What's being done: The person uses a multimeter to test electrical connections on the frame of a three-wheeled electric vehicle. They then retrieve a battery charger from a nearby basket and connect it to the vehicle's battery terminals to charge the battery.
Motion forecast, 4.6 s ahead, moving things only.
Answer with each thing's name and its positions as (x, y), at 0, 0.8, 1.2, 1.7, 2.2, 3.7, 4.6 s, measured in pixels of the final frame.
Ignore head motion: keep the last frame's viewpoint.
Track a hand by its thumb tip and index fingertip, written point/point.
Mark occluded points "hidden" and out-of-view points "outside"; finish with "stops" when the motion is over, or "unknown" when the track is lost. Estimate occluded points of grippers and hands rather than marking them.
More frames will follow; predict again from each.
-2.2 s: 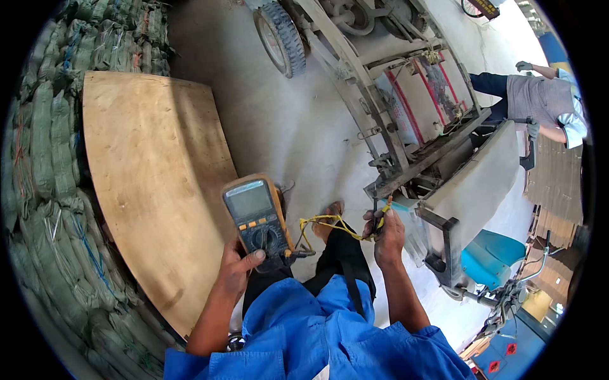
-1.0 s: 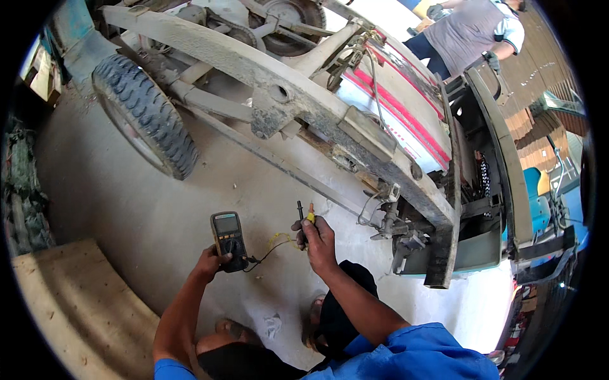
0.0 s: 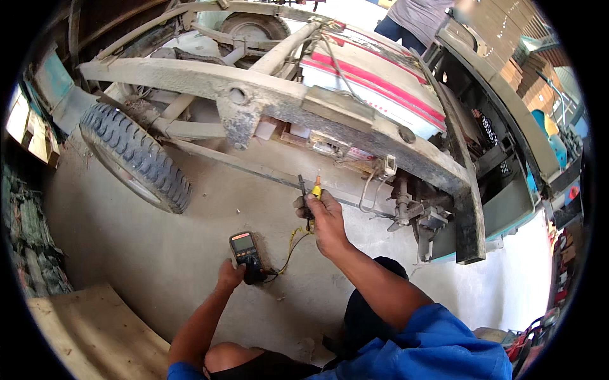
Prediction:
black test probe: (304, 192) (288, 180) (276, 178) (285, 180) (304, 178) (305, 202) (311, 209)
orange and yellow test probe: (317, 189) (302, 188) (292, 185) (300, 186) (320, 174) (315, 213) (322, 219)
left hand: (242, 262)/(233, 259) (298, 172)/(312, 178) (286, 168)/(297, 177) (297, 172)/(304, 181) (317, 171)/(324, 180) (254, 265)/(245, 264) (249, 269)/(248, 267)
right hand: (310, 195)/(303, 200) (309, 190)/(304, 188) (339, 160)/(340, 148) (333, 172)/(338, 148) (323, 182)/(317, 174) (305, 213)/(311, 219) (313, 221)/(319, 224)

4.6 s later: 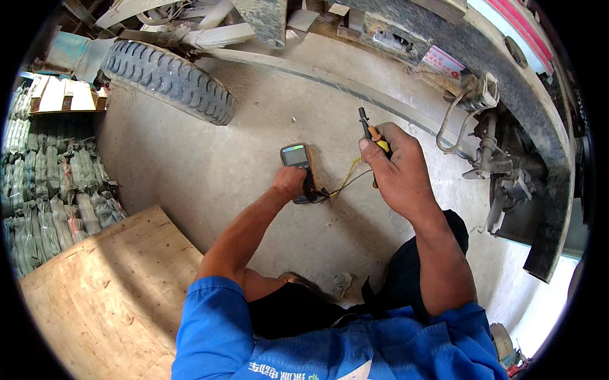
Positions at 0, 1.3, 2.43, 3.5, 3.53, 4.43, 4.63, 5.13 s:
black test probe: (365, 125) (369, 127) (369, 122) (368, 76) (366, 75) (361, 66) (359, 62) (360, 55)
orange and yellow test probe: (379, 141) (383, 143) (381, 139) (393, 88) (395, 88) (399, 62) (398, 60) (400, 56)
left hand: (298, 185)/(298, 182) (290, 171)/(284, 179) (290, 169)/(284, 177) (361, 106)/(361, 86) (359, 105)/(360, 87) (351, 89)/(353, 73) (350, 83)/(351, 70) (350, 75)/(354, 68)
right hand: (366, 143)/(374, 147) (370, 145)/(381, 150) (367, 141)/(376, 144) (380, 85)/(371, 88) (382, 84)/(373, 87) (395, 66)/(383, 88) (394, 66)/(384, 87) (395, 65)/(387, 91)

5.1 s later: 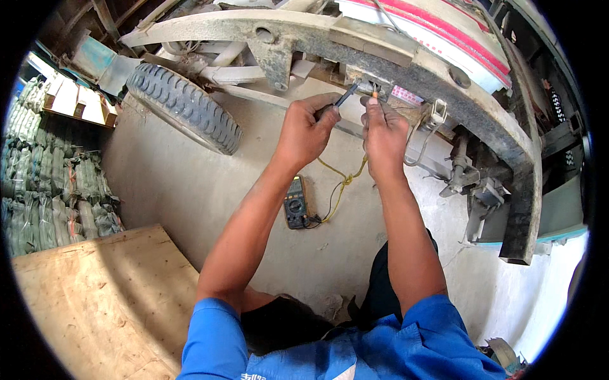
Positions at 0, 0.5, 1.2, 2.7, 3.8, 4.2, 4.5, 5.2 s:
left hand: (337, 112)/(339, 107) (336, 110)/(339, 101) (336, 110)/(340, 100) (342, 102)/(346, 96) stops

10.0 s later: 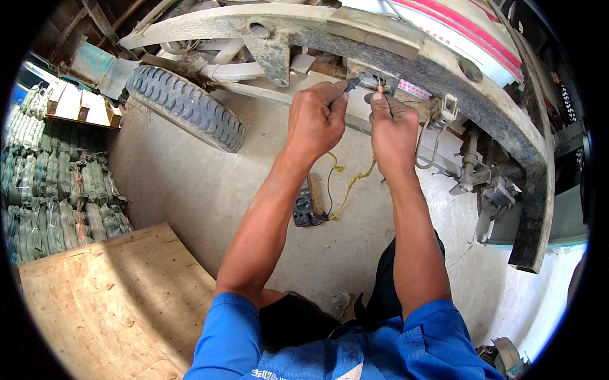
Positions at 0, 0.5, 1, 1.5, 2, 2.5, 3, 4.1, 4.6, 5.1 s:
right hand: (376, 96)/(375, 117) (376, 97)/(375, 116) (377, 97)/(375, 117) (376, 96)/(370, 106) (377, 96)/(374, 114) stops

